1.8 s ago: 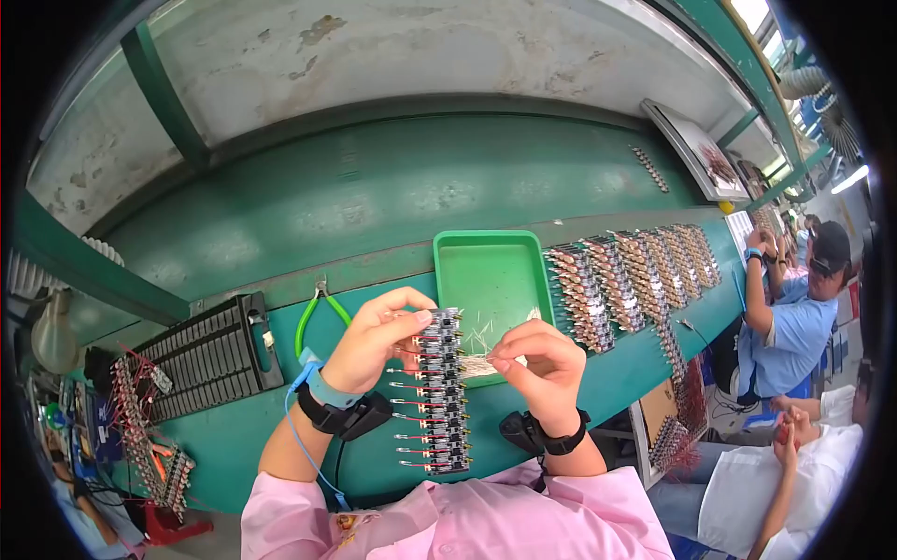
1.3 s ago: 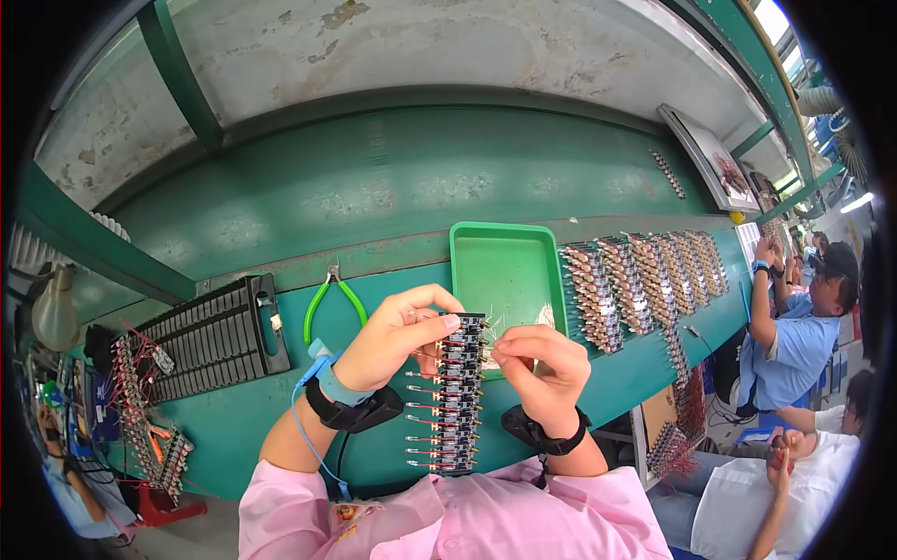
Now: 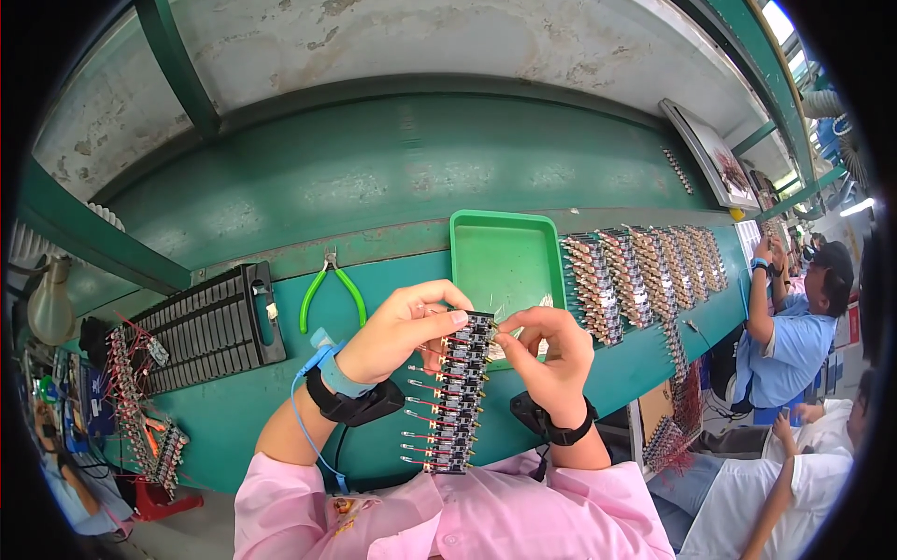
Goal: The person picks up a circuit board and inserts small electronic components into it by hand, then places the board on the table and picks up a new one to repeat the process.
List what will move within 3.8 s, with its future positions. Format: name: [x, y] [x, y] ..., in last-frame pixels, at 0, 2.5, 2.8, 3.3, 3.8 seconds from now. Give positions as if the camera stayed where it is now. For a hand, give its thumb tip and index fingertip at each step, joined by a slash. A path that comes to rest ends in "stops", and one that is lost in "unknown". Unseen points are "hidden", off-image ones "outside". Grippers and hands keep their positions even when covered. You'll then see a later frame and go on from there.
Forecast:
small thin wire-lead components: [495, 329] [488, 346] [486, 345] [488, 342] [490, 337]
right hand: [504, 336]/[518, 317] [501, 347]/[505, 325] [500, 346]/[501, 330] [503, 347]/[504, 332] [501, 344]/[513, 318]

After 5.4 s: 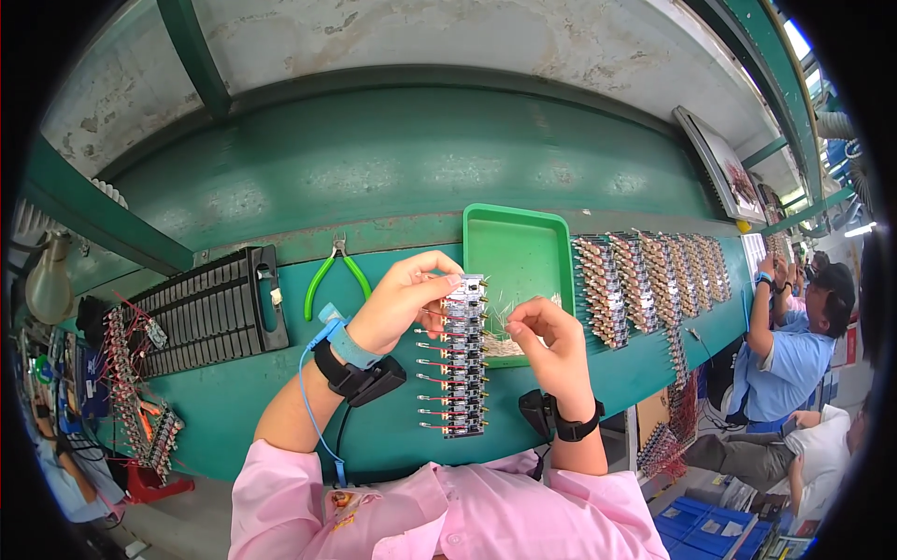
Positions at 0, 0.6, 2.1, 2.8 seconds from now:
small thin wire-lead components: [505, 326] [499, 337] [492, 342] [495, 333]
right hand: [512, 328]/[512, 323] [505, 341]/[505, 336] stops

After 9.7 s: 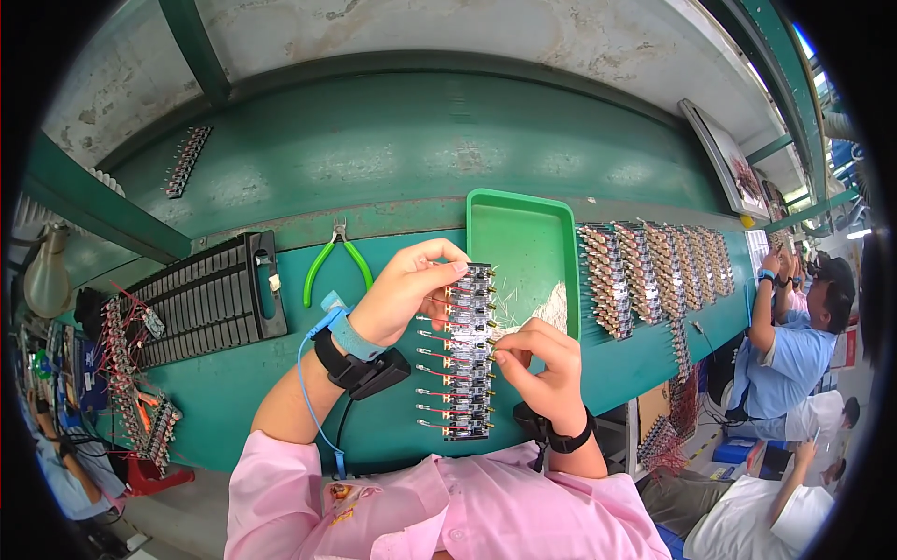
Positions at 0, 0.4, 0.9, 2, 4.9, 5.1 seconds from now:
circuit board strip with red wires: [468, 353] [467, 355] [463, 343] [456, 331] stops
small thin wire-lead components: [492, 347] [492, 340] [495, 321] [489, 326] hidden hidden
left hand: [465, 262]/[466, 273] [467, 267]/[471, 278] [458, 258]/[461, 267] [444, 245]/[446, 253] stops
right hand: [503, 353]/[503, 348] [505, 346]/[501, 339] [514, 337]/[510, 326] [499, 327]/[499, 323] unknown

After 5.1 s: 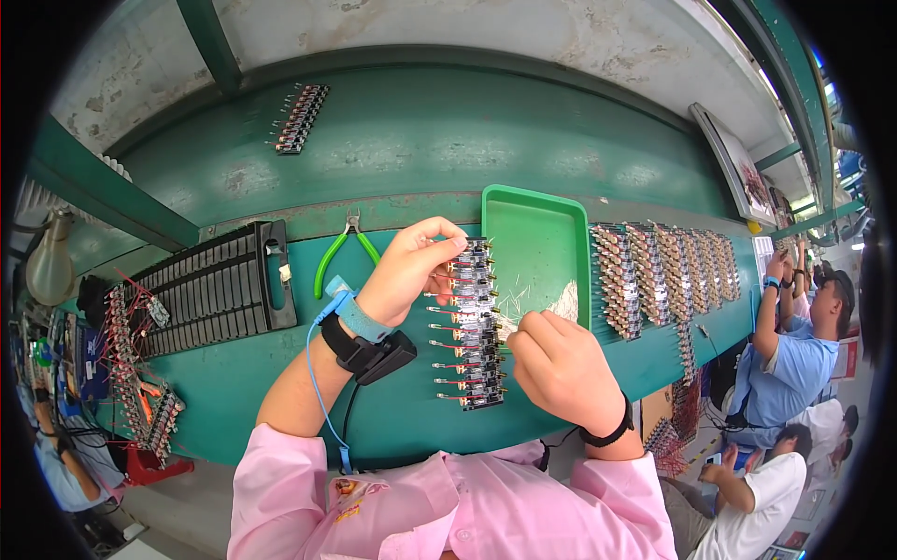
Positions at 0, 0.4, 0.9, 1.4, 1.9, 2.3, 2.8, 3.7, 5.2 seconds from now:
circuit board strip with red wires: [475, 325] [476, 327] [477, 330] [481, 331] [475, 320] [476, 321] [476, 322] [467, 315] [404, 278]
second circuit board strip with red wires: [300, 119] [300, 119] [300, 119] [300, 119] [300, 119] [300, 119] [300, 119] [300, 119] [449, 223]
small thin wire-lead components: hidden hidden [502, 334] [510, 328] [521, 355] [513, 351] [508, 354] hidden hidden

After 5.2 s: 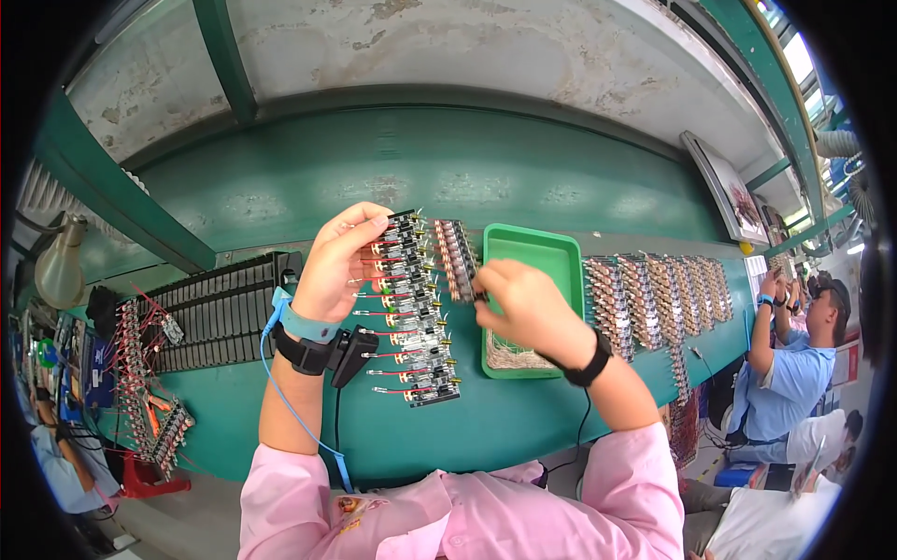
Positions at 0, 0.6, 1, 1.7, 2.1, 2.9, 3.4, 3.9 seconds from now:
circuit board strip with red wires: [415, 309] [427, 317] [431, 319] [435, 322] [434, 324] [438, 325] [445, 334] [458, 342]
second circuit board strip with red wires: [457, 260] [464, 318] [464, 318] [464, 318] [464, 318] [464, 318] hidden hidden
left hand: [384, 218]/[394, 223] [400, 227]/[409, 235] [407, 231]/[415, 239] [411, 232]/[421, 241] [412, 232]/[422, 240] [415, 234]/[424, 240] [431, 245]/[437, 254] [449, 260]/[453, 270]
right hand: [487, 304]/[488, 290] [526, 384]/[517, 366] [522, 392]/[508, 377] [591, 348]/[597, 315] [610, 345]/[610, 313] [583, 350]/[583, 329] [537, 348]/[533, 341] [538, 342]/[534, 335]

